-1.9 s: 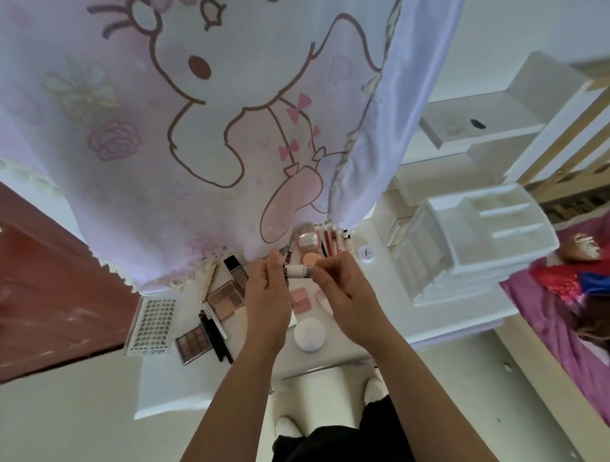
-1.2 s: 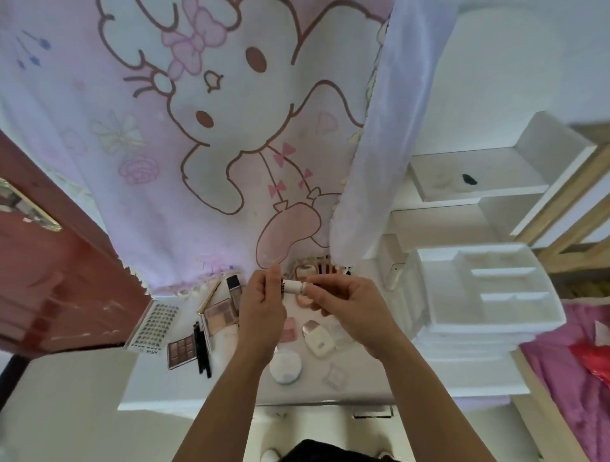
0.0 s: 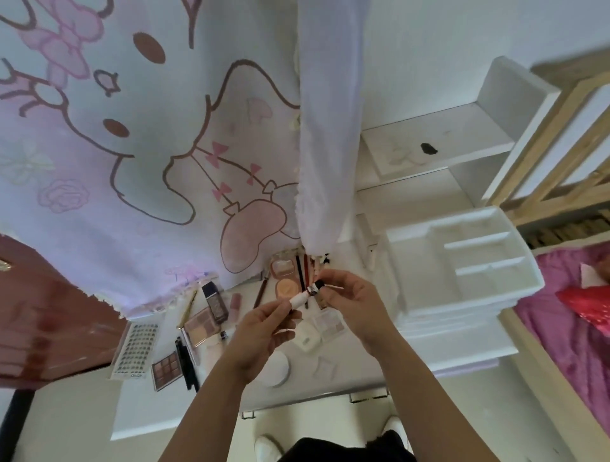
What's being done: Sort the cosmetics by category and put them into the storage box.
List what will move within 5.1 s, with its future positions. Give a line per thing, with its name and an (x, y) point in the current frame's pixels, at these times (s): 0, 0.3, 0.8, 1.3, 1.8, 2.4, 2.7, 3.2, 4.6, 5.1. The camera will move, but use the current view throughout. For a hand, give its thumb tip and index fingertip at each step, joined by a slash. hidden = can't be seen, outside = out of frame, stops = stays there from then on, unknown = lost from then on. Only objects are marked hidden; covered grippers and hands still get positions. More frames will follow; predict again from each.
white tube with black ends: (303, 296) (290, 317) (325, 461) (325, 461) (325, 461) (325, 461) (325, 461) (325, 461) outside (354, 407)
left hand: (288, 305)/(299, 306) (278, 318)/(283, 321) (294, 345)/(294, 337) (284, 338)/(286, 333) (276, 369)/(273, 363) outside/(260, 450) outside outside/(305, 461) (331, 453)/(335, 444) (320, 400)/(315, 381)
right hand: (323, 292)/(319, 276) (302, 300)/(293, 284) (333, 353)/(333, 344) (332, 349)/(330, 338) (334, 357)/(337, 343) outside/(331, 440) outside outside outside (355, 413)/(353, 395)

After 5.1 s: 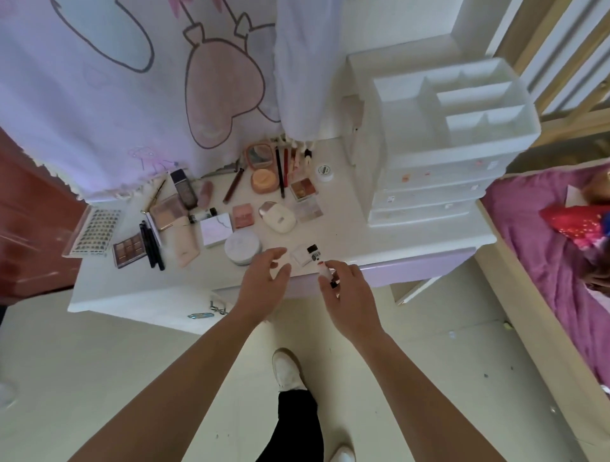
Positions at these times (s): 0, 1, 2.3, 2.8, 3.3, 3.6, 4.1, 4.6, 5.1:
white tube with black ends: (324, 268) (311, 175) (314, 146) stops
four-color red-brown eyeshadow palette: (303, 189) (303, 189) (303, 189) (303, 192) (299, 191) (293, 188) (289, 177) stops
left hand: (288, 265)/(285, 249) (278, 237)/(282, 219) (303, 191)/(300, 185) (303, 197)/(298, 185) (299, 203)/(296, 178) (288, 198)/(290, 173) (285, 167)/(286, 169) (283, 171)/(290, 172) (284, 160)/(296, 182)
right hand: (324, 276)/(324, 263) (323, 194)/(333, 185) (328, 176)/(329, 162) (327, 180)/(328, 170) (320, 187)/(314, 172) (298, 197)/(298, 178) (290, 191)/(295, 178) (288, 191)/(295, 176) (290, 190)/(298, 174)

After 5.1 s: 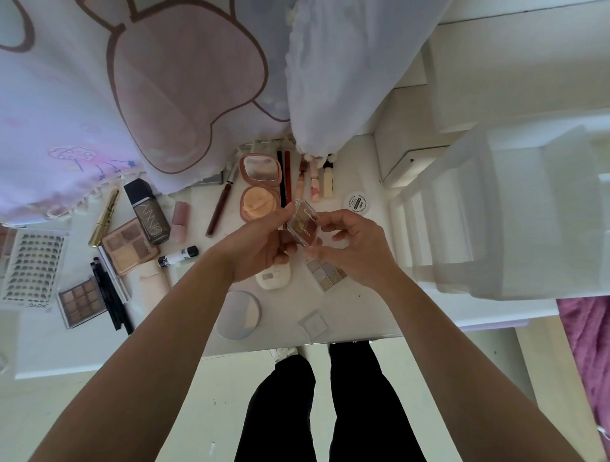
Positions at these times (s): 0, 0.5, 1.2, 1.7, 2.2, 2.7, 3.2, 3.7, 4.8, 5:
four-color red-brown eyeshadow palette: (303, 224) (310, 236) (356, 191) stops
small round concealer jar: (356, 203) (356, 216) (355, 232) (356, 230) (310, 242) (301, 244) (298, 244) (304, 245) (334, 221) (333, 220)
round white jar lid with black print: (357, 202) (356, 214) (355, 230) (356, 228) (313, 240) (305, 243) (302, 243) (308, 244) (282, 232) (284, 227)
left hand: (297, 206)/(310, 223) (296, 221)/(307, 223) (344, 182)/(347, 181) (327, 176)/(331, 175) (287, 227)/(296, 239) (291, 242)/(302, 247) (288, 237)/(302, 241) (295, 238)/(308, 238) (275, 229)/(283, 228) (287, 234)/(282, 218)
right hand: (305, 251)/(316, 222) (357, 195)/(345, 199) (350, 240)/(360, 229) (347, 238)/(356, 227) (311, 256)/(320, 224) (299, 257)/(305, 224) (290, 264)/(303, 222) (300, 260)/(306, 228) (325, 232)/(341, 206) (327, 234)/(340, 207)

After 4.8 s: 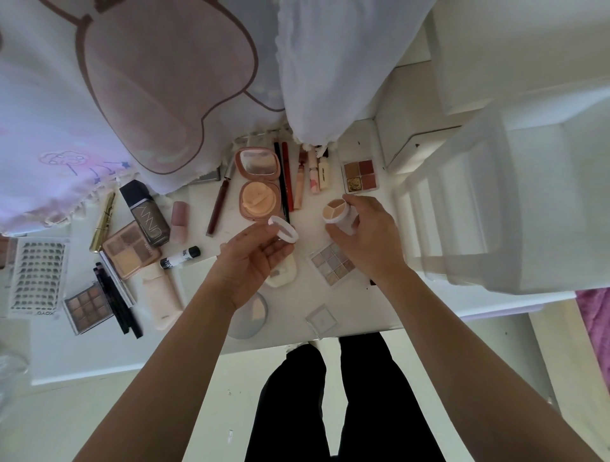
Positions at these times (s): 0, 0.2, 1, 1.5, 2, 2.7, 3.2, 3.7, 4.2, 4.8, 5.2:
small round concealer jar: (336, 213) (335, 213) (348, 207) (333, 211) (342, 203) stops
round white jar lid with black print: (283, 229) (285, 224) (329, 216) hidden hidden hidden hidden hidden hidden hidden hidden
cream oval cosmetic bottle: (282, 272) (282, 272) (282, 272) (282, 272) (282, 272) (259, 257) (238, 265) (248, 272) (240, 253) (243, 254) (243, 258)
shiny metallic bottle cap: hidden hidden hidden (268, 241) (268, 241) (290, 247) (270, 258) (269, 273) (269, 247) (275, 252) (273, 255)
left hand: (275, 226)/(285, 224) (288, 231)/(283, 214) (307, 222)/(298, 203) (245, 242)/(245, 230) (215, 248)/(213, 235) (214, 261)/(228, 255) (216, 251)/(236, 253) (237, 250)/(247, 264) (214, 232)/(230, 247) (222, 232)/(236, 244) (219, 237)/(233, 248)
right hand: (328, 226)/(343, 197) (330, 227)/(343, 198) (338, 223)/(356, 197) (326, 226)/(340, 201) (287, 241)/(299, 221) (258, 257)/(267, 255) (260, 252)/(265, 277) (266, 254)/(270, 243) (262, 253)/(262, 218) (279, 231)/(265, 247) (273, 250)/(268, 242)

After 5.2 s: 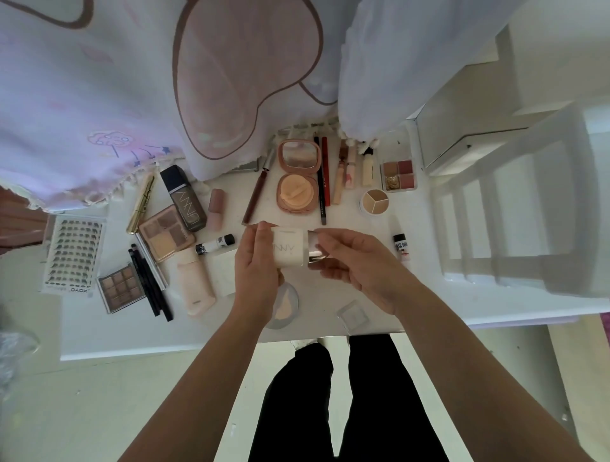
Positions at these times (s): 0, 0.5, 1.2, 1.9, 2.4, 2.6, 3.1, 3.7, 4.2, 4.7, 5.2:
cream oval cosmetic bottle: (288, 247) (310, 251) (312, 239) (352, 206) (356, 201) stops
shiny metallic bottle cap: (316, 247) (338, 240) (361, 254) (370, 262) (404, 223) (405, 218) (411, 222) stops
nine-color pastel eyeshadow palette: (371, 262) (371, 262) (371, 262) (371, 262) (371, 262) (371, 262) (353, 270) (329, 271) (309, 287) (302, 291) (331, 303)
left hand: (263, 225)/(277, 237) (295, 238)/(305, 246) (317, 251)/(308, 230) (354, 219)/(346, 199) (351, 213)/(351, 186) (350, 217)/(348, 183) (286, 280)/(284, 261) (290, 239)/(298, 272) (309, 262)/(315, 256) (297, 263)/(316, 257) (313, 277)/(327, 282)
right hand: (318, 241)/(310, 233) (341, 234)/(331, 218) (361, 254)/(361, 241) (371, 266)/(372, 250) (411, 236)/(412, 217) (404, 230)/(415, 210) (358, 295)/(339, 261) (321, 290)/(344, 271) (305, 304)/(337, 280) (332, 263)/(328, 250) (369, 233)/(363, 227)

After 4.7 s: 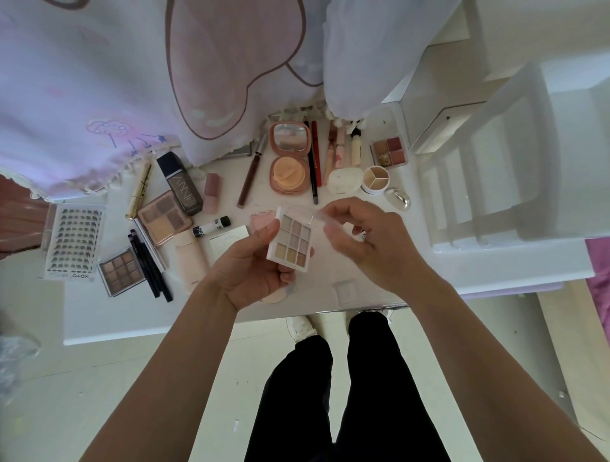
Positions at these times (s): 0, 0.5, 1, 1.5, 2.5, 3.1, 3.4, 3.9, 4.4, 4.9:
white tube with black ends: (410, 199) (410, 199) (410, 199) (403, 237) (411, 245) stops
nine-color pastel eyeshadow palette: (291, 240) (320, 262) (328, 264) (342, 252) (380, 245) stops
small clear square case: (346, 291) (346, 291) (346, 291) (346, 291) (346, 291) (334, 280) (309, 245) (237, 219) (177, 207) (215, 160)
left hand: (288, 226)/(307, 227) (305, 246)/(319, 251) (324, 232)/(334, 231) (329, 229)/(335, 226) (324, 227)/(328, 217) (287, 261)/(283, 251) (268, 232)/(280, 239) (220, 218)/(227, 226) (140, 238)/(184, 186) (159, 177)/(204, 143)
right hand: (322, 227)/(317, 216) (357, 203)/(351, 197) (367, 212)/(361, 198) (391, 251)/(396, 241) (394, 259)/(404, 247) (327, 294)/(330, 265) (308, 272)/(346, 267) (242, 255)/(266, 215) (237, 235)/(230, 210) (252, 201)/(242, 174)

